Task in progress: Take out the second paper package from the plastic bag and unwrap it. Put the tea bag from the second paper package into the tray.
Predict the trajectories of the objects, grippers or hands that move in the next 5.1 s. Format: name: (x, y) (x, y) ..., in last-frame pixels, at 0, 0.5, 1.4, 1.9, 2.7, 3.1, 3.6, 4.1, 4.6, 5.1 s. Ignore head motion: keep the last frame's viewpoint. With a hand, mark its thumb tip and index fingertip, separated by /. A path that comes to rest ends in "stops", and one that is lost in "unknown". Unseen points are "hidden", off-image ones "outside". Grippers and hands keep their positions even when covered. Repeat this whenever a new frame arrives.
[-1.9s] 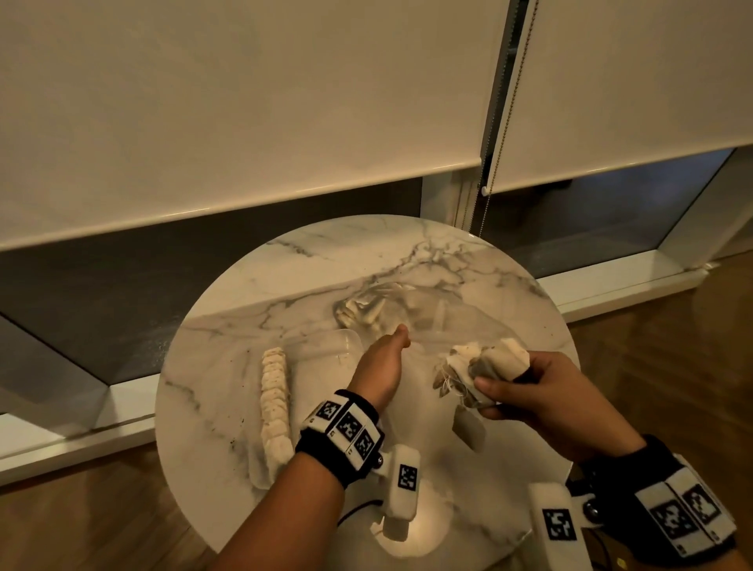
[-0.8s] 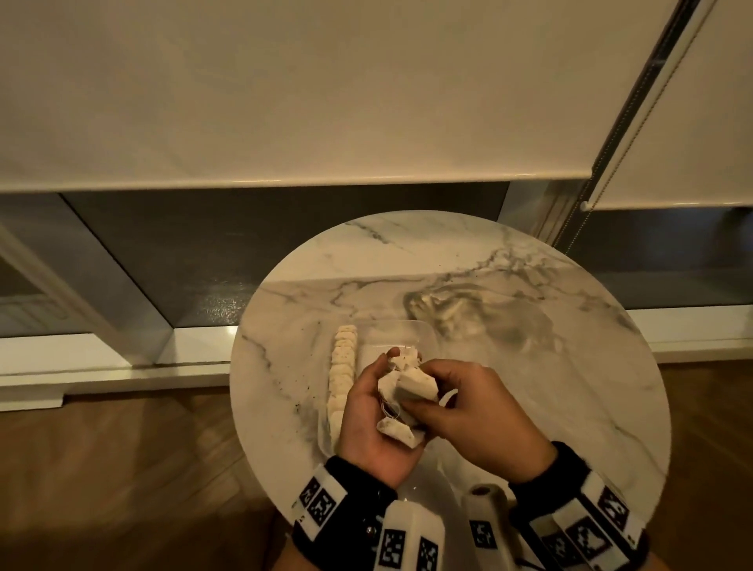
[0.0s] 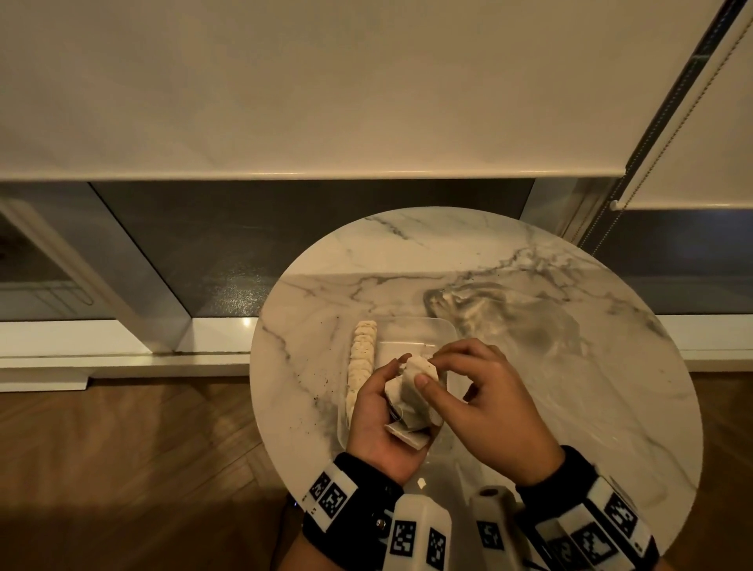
bunch of white tea bags: (409, 398) (407, 406) (382, 402) (300, 413) (309, 422) (310, 421) (310, 422) (311, 413) (326, 412) (326, 414)
white tea bag: hidden (405, 361) (438, 289) (367, 403) (357, 431) (362, 430) (358, 426) (353, 440) hidden hidden
thin translucent tea bag: hidden hidden hidden hidden hidden hidden hidden (324, 388) (367, 364) (424, 334)
left hand: (415, 360)/(430, 363) (415, 359)/(433, 365) (377, 358)/(378, 342) (296, 378)/(305, 371) (303, 385)/(313, 386) (302, 385)/(313, 385) (306, 385)/(316, 384) (305, 373)/(314, 374) (322, 375)/(332, 373) (323, 379)/(335, 373)
right hand: (421, 379)/(420, 376) (407, 353)/(407, 363) (458, 278)/(449, 268) (376, 393)/(373, 393) (365, 433)/(365, 422) (357, 444)/(383, 423) (350, 428)/(372, 419) (347, 369)/(357, 398) (373, 364)/(377, 368) (427, 335)/(430, 327)

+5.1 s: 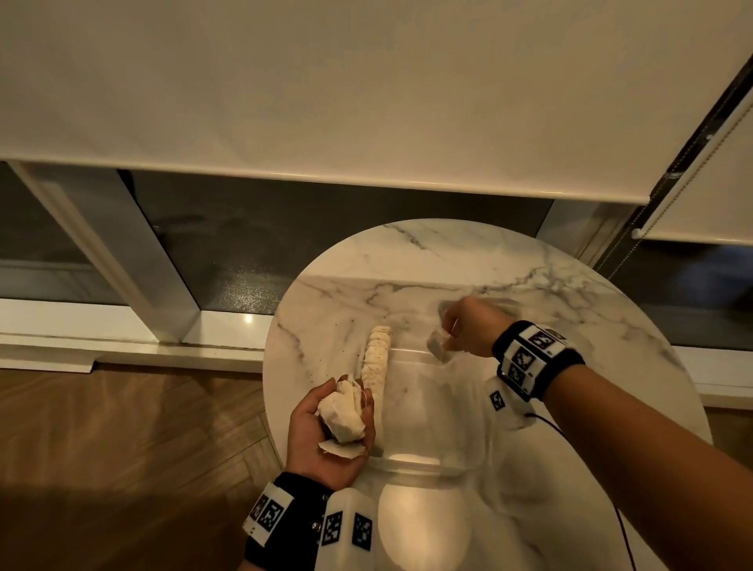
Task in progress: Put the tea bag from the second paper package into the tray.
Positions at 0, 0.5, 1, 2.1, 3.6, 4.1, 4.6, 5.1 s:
bunch of white tea bags: (342, 416) (340, 415) (339, 413) (324, 412) (329, 404) (324, 412) stops
thin translucent tea bag: (440, 344) (445, 356) (446, 352) (425, 347) (412, 335) stops
white tea bag: hidden hidden hidden hidden (351, 416) (366, 342) (380, 345) (378, 336)
left hand: (342, 380)/(354, 375) (339, 379)/(352, 375) (342, 388)/(350, 375) (328, 377)/(336, 371) (327, 369)/(348, 363) (324, 374)/(336, 370) stops
right hand: (444, 345)/(448, 338) (451, 356)/(447, 342) (453, 338)/(462, 324) (435, 338)/(441, 321) (365, 394)/(367, 396) (385, 326)/(378, 324) (390, 340)/(385, 342) (387, 323)/(392, 315)

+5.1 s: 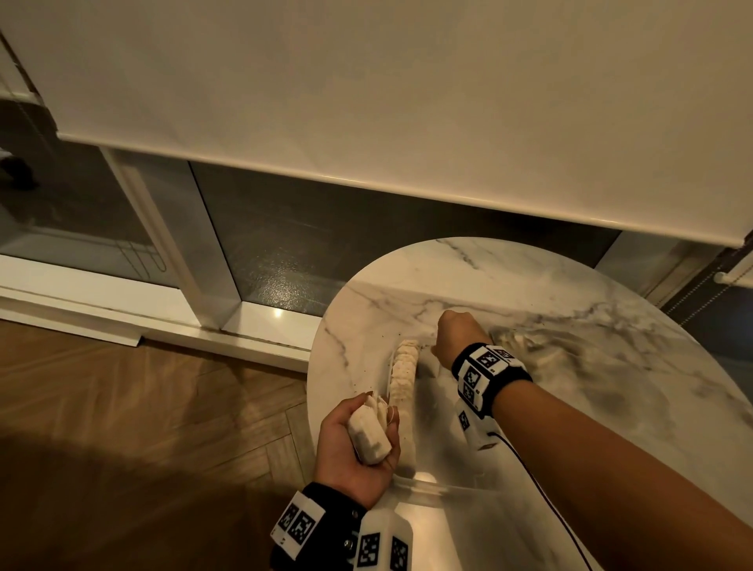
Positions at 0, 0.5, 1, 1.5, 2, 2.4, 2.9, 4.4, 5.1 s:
bunch of white tea bags: (369, 431) (376, 427) (382, 427) (375, 434) (366, 423) (366, 426) (356, 420) (374, 414) (403, 416)
white tea bag: hidden hidden hidden (379, 426) (424, 348) (435, 365) stops
left hand: (377, 395)/(385, 392) (379, 388)/(391, 385) (383, 388)/(399, 375) (379, 387)/(395, 385) (366, 394)/(374, 385) (368, 396)/(375, 388) (357, 390)/(363, 380) (366, 383)/(382, 372) (394, 387)/(415, 371)
right hand: (439, 343)/(444, 336) (430, 333)/(436, 343) (389, 419)/(399, 414) (371, 411)/(377, 408) (436, 336)/(438, 327) (448, 362)/(447, 362) (442, 361)/(442, 362) (429, 350)/(436, 352) (408, 401)/(419, 411)

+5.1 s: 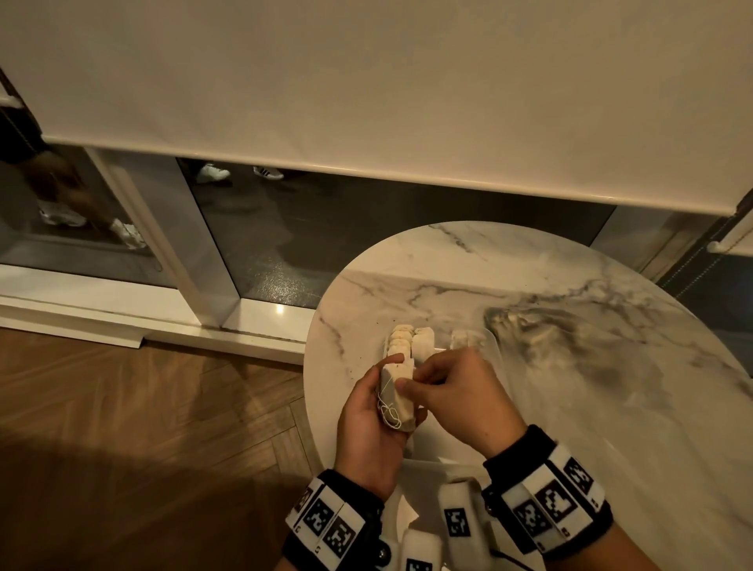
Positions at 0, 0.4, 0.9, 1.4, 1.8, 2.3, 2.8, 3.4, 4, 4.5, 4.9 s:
bunch of white tea bags: (395, 397) (390, 398) (393, 400) (377, 401) (368, 401) (371, 403) (373, 402) (391, 398) (403, 407) (386, 411) (387, 411)
white tea bag: (400, 386) (393, 390) (396, 393) (401, 338) (426, 316) (423, 354) (422, 349) hidden hidden (425, 353) (425, 353)
thin translucent tea bag: hidden hidden hidden hidden hidden hidden hidden (392, 379) (447, 372) (480, 353) (476, 364)
left hand: (384, 369)/(406, 353) (380, 368)/(399, 356) (376, 369)/(401, 362) (369, 377)/(386, 370) (361, 378)/(376, 369) (364, 380)/(382, 371) (367, 379)/(384, 373) (388, 379)/(402, 360) (393, 373)/(417, 369) (387, 389)/(403, 386) (385, 388)/(401, 386)
right hand: (399, 382)/(411, 391) (395, 379)/(404, 375) (399, 381)/(397, 381) (419, 325)/(415, 325) (444, 310)/(442, 311) (428, 357)/(429, 356) (429, 347)/(434, 356) (410, 381)/(405, 358) (427, 358)/(427, 360) (477, 336)/(481, 338) (471, 357)/(468, 353)

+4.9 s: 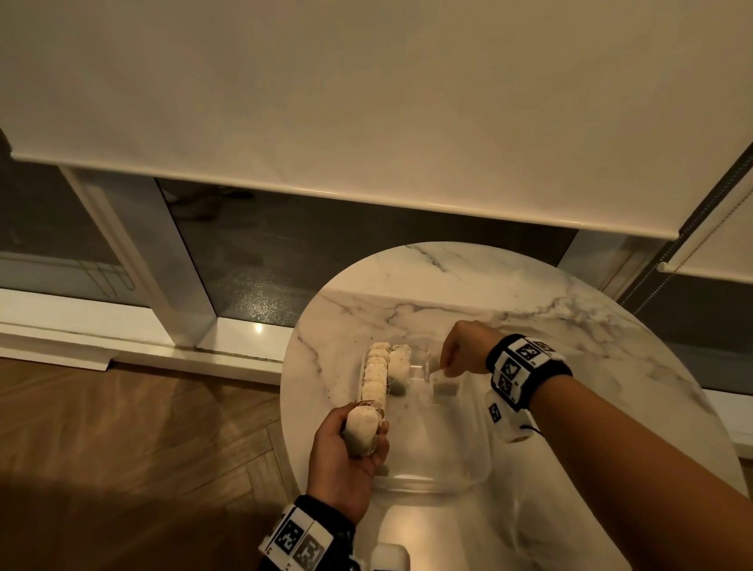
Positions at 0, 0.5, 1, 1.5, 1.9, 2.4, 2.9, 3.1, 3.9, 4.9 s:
bunch of white tea bags: (362, 429) (354, 430) (360, 423) (377, 420) (379, 426) (364, 421) (349, 418) (349, 423) (350, 418) (367, 410)
thin translucent tea bag: (445, 379) (440, 371) (447, 361) stops
white tea bag: hidden hidden hidden (381, 417) (390, 421) (403, 371) (404, 390) (399, 382) (400, 374) (400, 374)
left hand: (361, 405)/(377, 403) (355, 407)/(370, 404) (357, 402)/(377, 395) (353, 392)/(381, 385) (366, 393)/(393, 387) (343, 396)/(371, 393) (344, 398)/(359, 389) (346, 402)/(360, 395) (344, 396)/(361, 392) (366, 398)/(372, 378)
right hand: (445, 373)/(442, 369) (453, 351)/(451, 345) (438, 343)/(445, 337) (382, 416)/(387, 406) (396, 414)/(386, 405) (418, 368)/(418, 362) (403, 389)/(409, 383) (398, 376)/(406, 373) (405, 356)/(426, 371) (401, 410)/(402, 400)

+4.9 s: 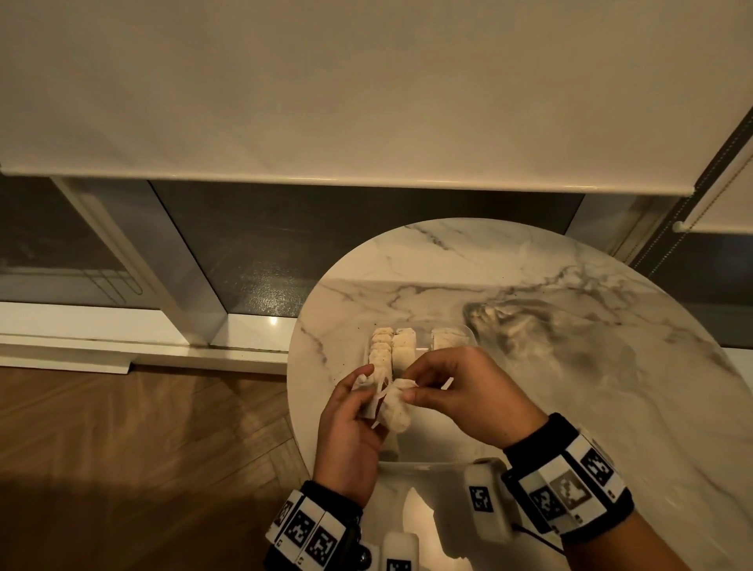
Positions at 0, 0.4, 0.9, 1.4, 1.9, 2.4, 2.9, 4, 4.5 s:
white tea bag: (397, 407) (417, 381) (415, 386) (405, 375) (407, 388) (404, 374) hidden (405, 376) (405, 376)
thin translucent tea bag: hidden (359, 396) (348, 400) (336, 401) (335, 405) (338, 403) (370, 390) (447, 353) (446, 354)
left hand: (368, 386)/(373, 365) (365, 394)/(365, 373) (361, 398)/(352, 379) (351, 395)/(342, 383) (350, 400)/(341, 388) (353, 399)/(347, 386) (365, 382)/(359, 375) (455, 441)/(417, 390) (491, 470)/(449, 441)
right hand: (402, 396)/(402, 386) (424, 376)/(424, 373) (411, 372)/(414, 371) (409, 360)/(408, 359) (411, 373)/(409, 369) (403, 358)/(405, 355) (368, 369)/(385, 380) (466, 367)/(464, 359) (462, 345)/(462, 339)

